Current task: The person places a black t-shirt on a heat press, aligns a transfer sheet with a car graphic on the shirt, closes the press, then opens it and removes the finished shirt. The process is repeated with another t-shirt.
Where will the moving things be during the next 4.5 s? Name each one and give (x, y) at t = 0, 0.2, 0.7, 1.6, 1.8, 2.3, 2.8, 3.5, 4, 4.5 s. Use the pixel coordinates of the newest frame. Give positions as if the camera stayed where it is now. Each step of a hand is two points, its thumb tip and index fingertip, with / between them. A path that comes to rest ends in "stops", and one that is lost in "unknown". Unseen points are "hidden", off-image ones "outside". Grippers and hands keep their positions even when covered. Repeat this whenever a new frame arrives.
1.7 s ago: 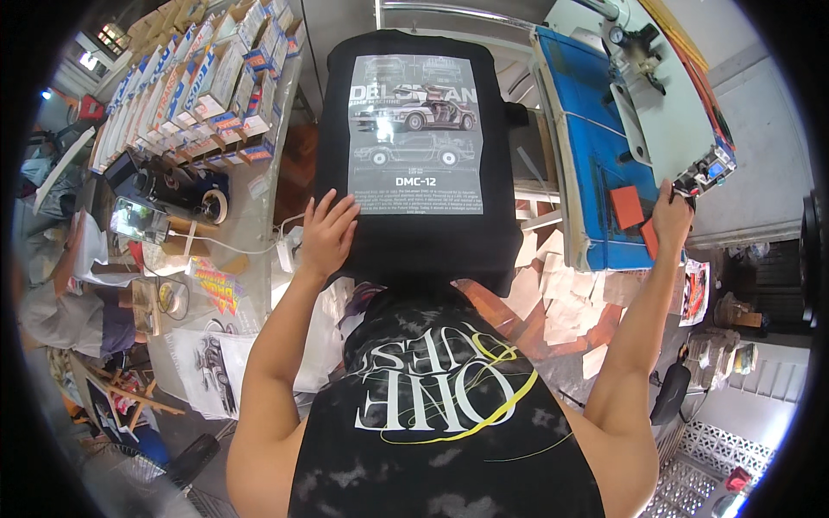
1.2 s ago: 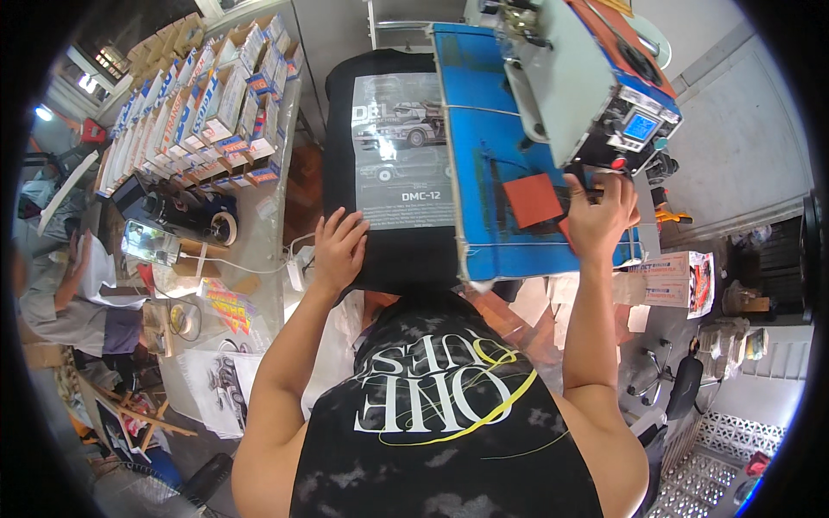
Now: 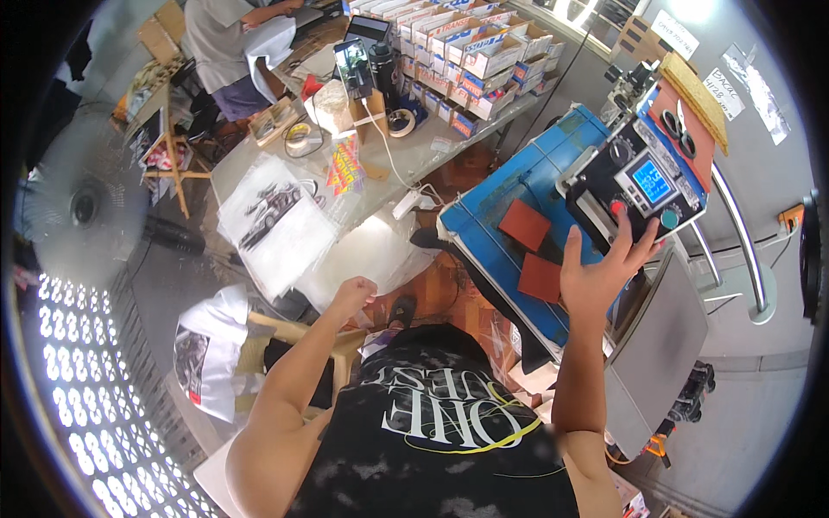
blue swing-away heat press head: (583, 207) (584, 218) (580, 221) (586, 189) (582, 200) (582, 202) (585, 207) (583, 207) (580, 201) (572, 203)
left hand: (373, 288)/(375, 292) (379, 339)/(379, 342) (343, 409)/(339, 409) (322, 475)/(282, 469) (327, 477)/(284, 469) stops
right hand: (577, 231)/(623, 211) (571, 243)/(596, 213) (561, 210)/(580, 192) (583, 197)/(598, 165) (583, 191)/(593, 174) (574, 192)/(595, 180) (568, 190)/(587, 189) (568, 189)/(586, 185) (569, 187)/(587, 185) (566, 182)/(580, 181)

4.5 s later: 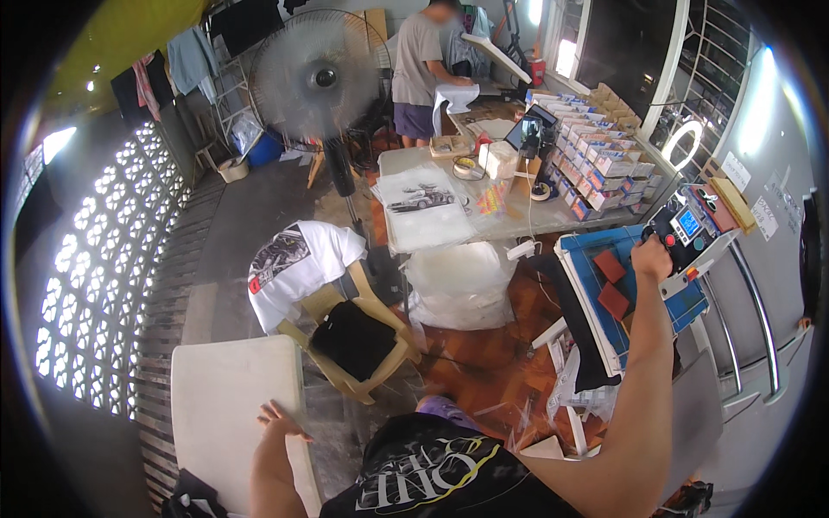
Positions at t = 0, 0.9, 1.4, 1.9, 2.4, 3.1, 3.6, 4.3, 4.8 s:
blue swing-away heat press head: (641, 272) (638, 279) (640, 277) (643, 278) (650, 272) (658, 241) (669, 237) (717, 361) (733, 372)
left hand: (313, 442)/(270, 402) (310, 428)/(265, 404) (309, 429)/(265, 403) (304, 432)/(268, 410) (411, 400)/(434, 376) (442, 335)/(472, 340) (456, 319)/(481, 322) (509, 274)/(523, 280) (543, 246)/(538, 265)
right hand: (642, 243)/(650, 246) (644, 245)/(654, 248) (642, 242)/(651, 247) (640, 245)/(648, 249) (633, 250)/(645, 248) (631, 255)/(644, 258) (651, 286)/(662, 291) (714, 413)/(703, 436) (631, 388)/(637, 390)

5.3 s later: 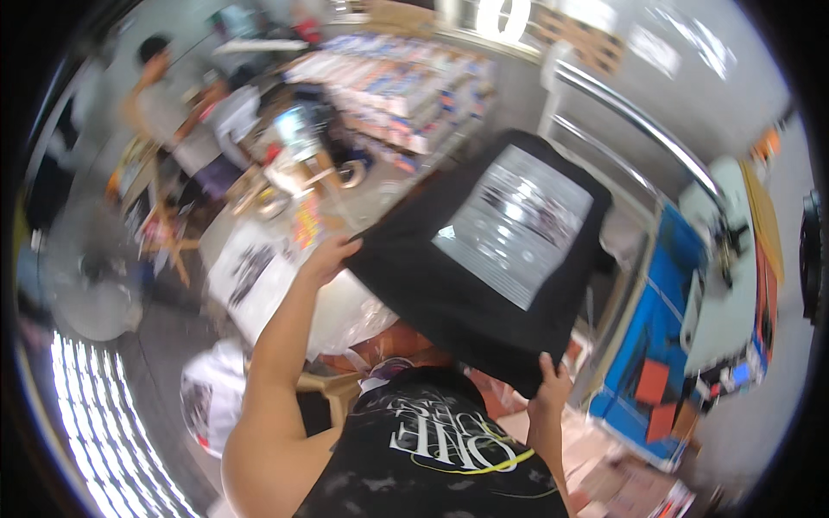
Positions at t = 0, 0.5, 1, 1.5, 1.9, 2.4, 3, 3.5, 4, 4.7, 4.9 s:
black t-shirt with car graphic: (492, 253) (260, 384) outside outside outside outside outside outside stops
left hand: (360, 241)/(366, 244) (189, 371)/(194, 353) unknown
right hand: (545, 354)/(548, 346) (595, 187)/(578, 141) (189, 480)/(190, 480) (284, 492)/(283, 484) (279, 511)/(280, 506) outside outside outside outside outside/(273, 513) outside/(277, 515)

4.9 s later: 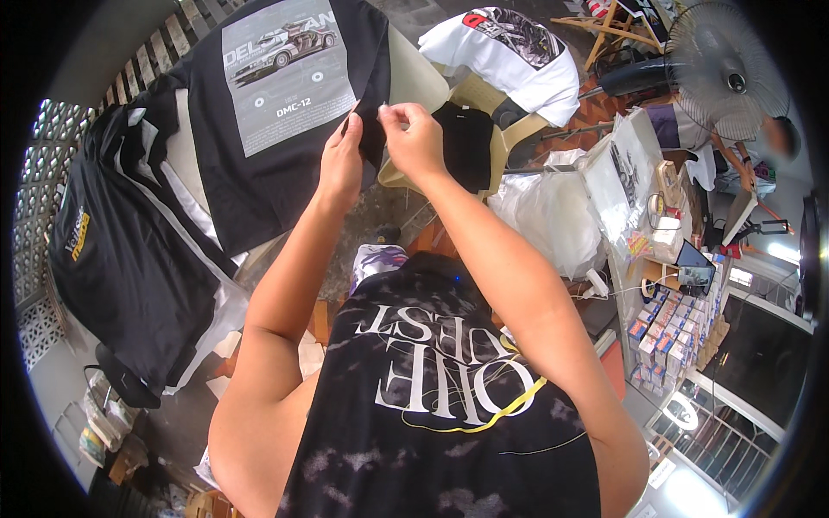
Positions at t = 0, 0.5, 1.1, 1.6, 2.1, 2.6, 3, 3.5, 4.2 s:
black t-shirt with car graphic: (285, 110) (289, 98) (291, 85) (327, 72) (327, 72) (327, 72) (327, 72) hidden hidden
plain black t-shirt: (465, 145) (465, 145) (465, 145) (465, 145) (465, 145) (539, 277) (587, 345) (514, 326) (524, 354)
left hand: (354, 115)/(369, 109) (358, 111)/(377, 110) (374, 114)/(357, 107) (454, 192)/(456, 180) (439, 180)/(455, 166) (579, 241)/(599, 227) (627, 344)/(630, 336) (551, 355)/(562, 340) (574, 378)/(580, 371)
right hand: (383, 112)/(390, 117) (387, 109)/(397, 111) (525, 217)/(526, 214) (537, 271)/(540, 266) (497, 359)/(496, 360) (593, 290)/(595, 285) (597, 387)/(631, 390) (393, 402)/(395, 395) (499, 373)/(507, 372)

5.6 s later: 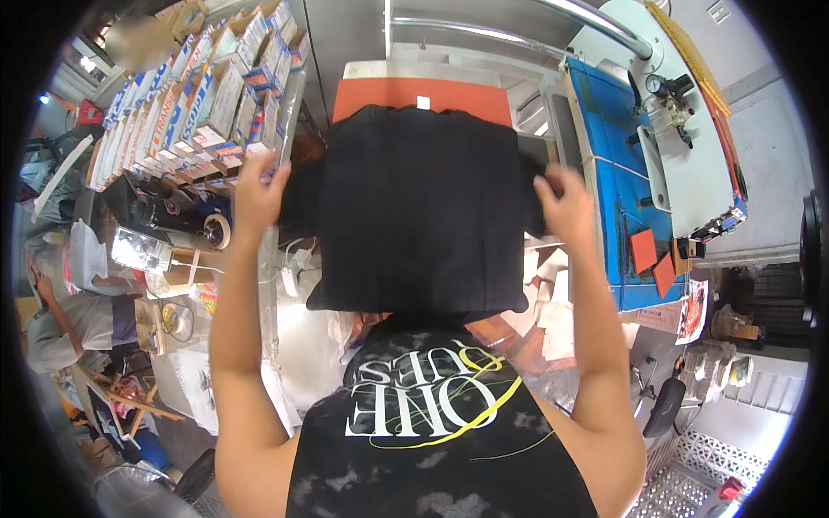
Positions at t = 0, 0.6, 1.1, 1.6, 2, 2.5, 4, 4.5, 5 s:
plain black t-shirt: (417, 210) (419, 224) (426, 228) (426, 228) (426, 228) (420, 241) (413, 247) (408, 228) (408, 228)
small red square pad: (642, 250) (642, 250) (642, 250) (646, 261) (417, 253) (416, 130) hidden hidden hidden
left hand: (284, 172)/(273, 157) (295, 240)/(298, 246) (273, 261)/(279, 259) (288, 253)/(285, 247) (404, 248)/(412, 227) (399, 114)/(404, 103) (407, 181)/(408, 162) (114, 126)/(113, 122) (135, 121)/(133, 142)
right hand: (538, 184)/(550, 177) (550, 244)/(537, 244) (536, 273)/(540, 267) (653, 255)/(669, 262) (421, 247)/(428, 243) (434, 174)/(438, 161) (407, 193)/(414, 167) (427, 185)/(439, 160) (434, 189)/(445, 164)

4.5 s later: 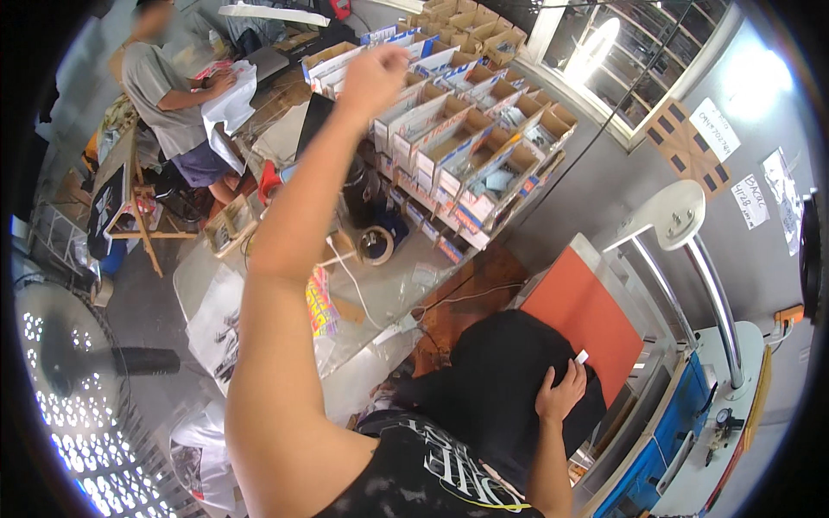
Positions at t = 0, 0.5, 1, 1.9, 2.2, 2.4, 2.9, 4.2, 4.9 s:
small logo label transfer: hidden hidden hidden (468, 109) (524, 314) (536, 418) (556, 381) (558, 368) (559, 368)
left hand: (406, 66)/(404, 61) (398, 72)/(374, 81) (371, 84)/(370, 83) (448, 115)/(445, 111) (522, 404)/(522, 401) (527, 418)/(530, 412) (525, 381)/(530, 374) (536, 377)/(548, 368) (537, 372)/(551, 368)

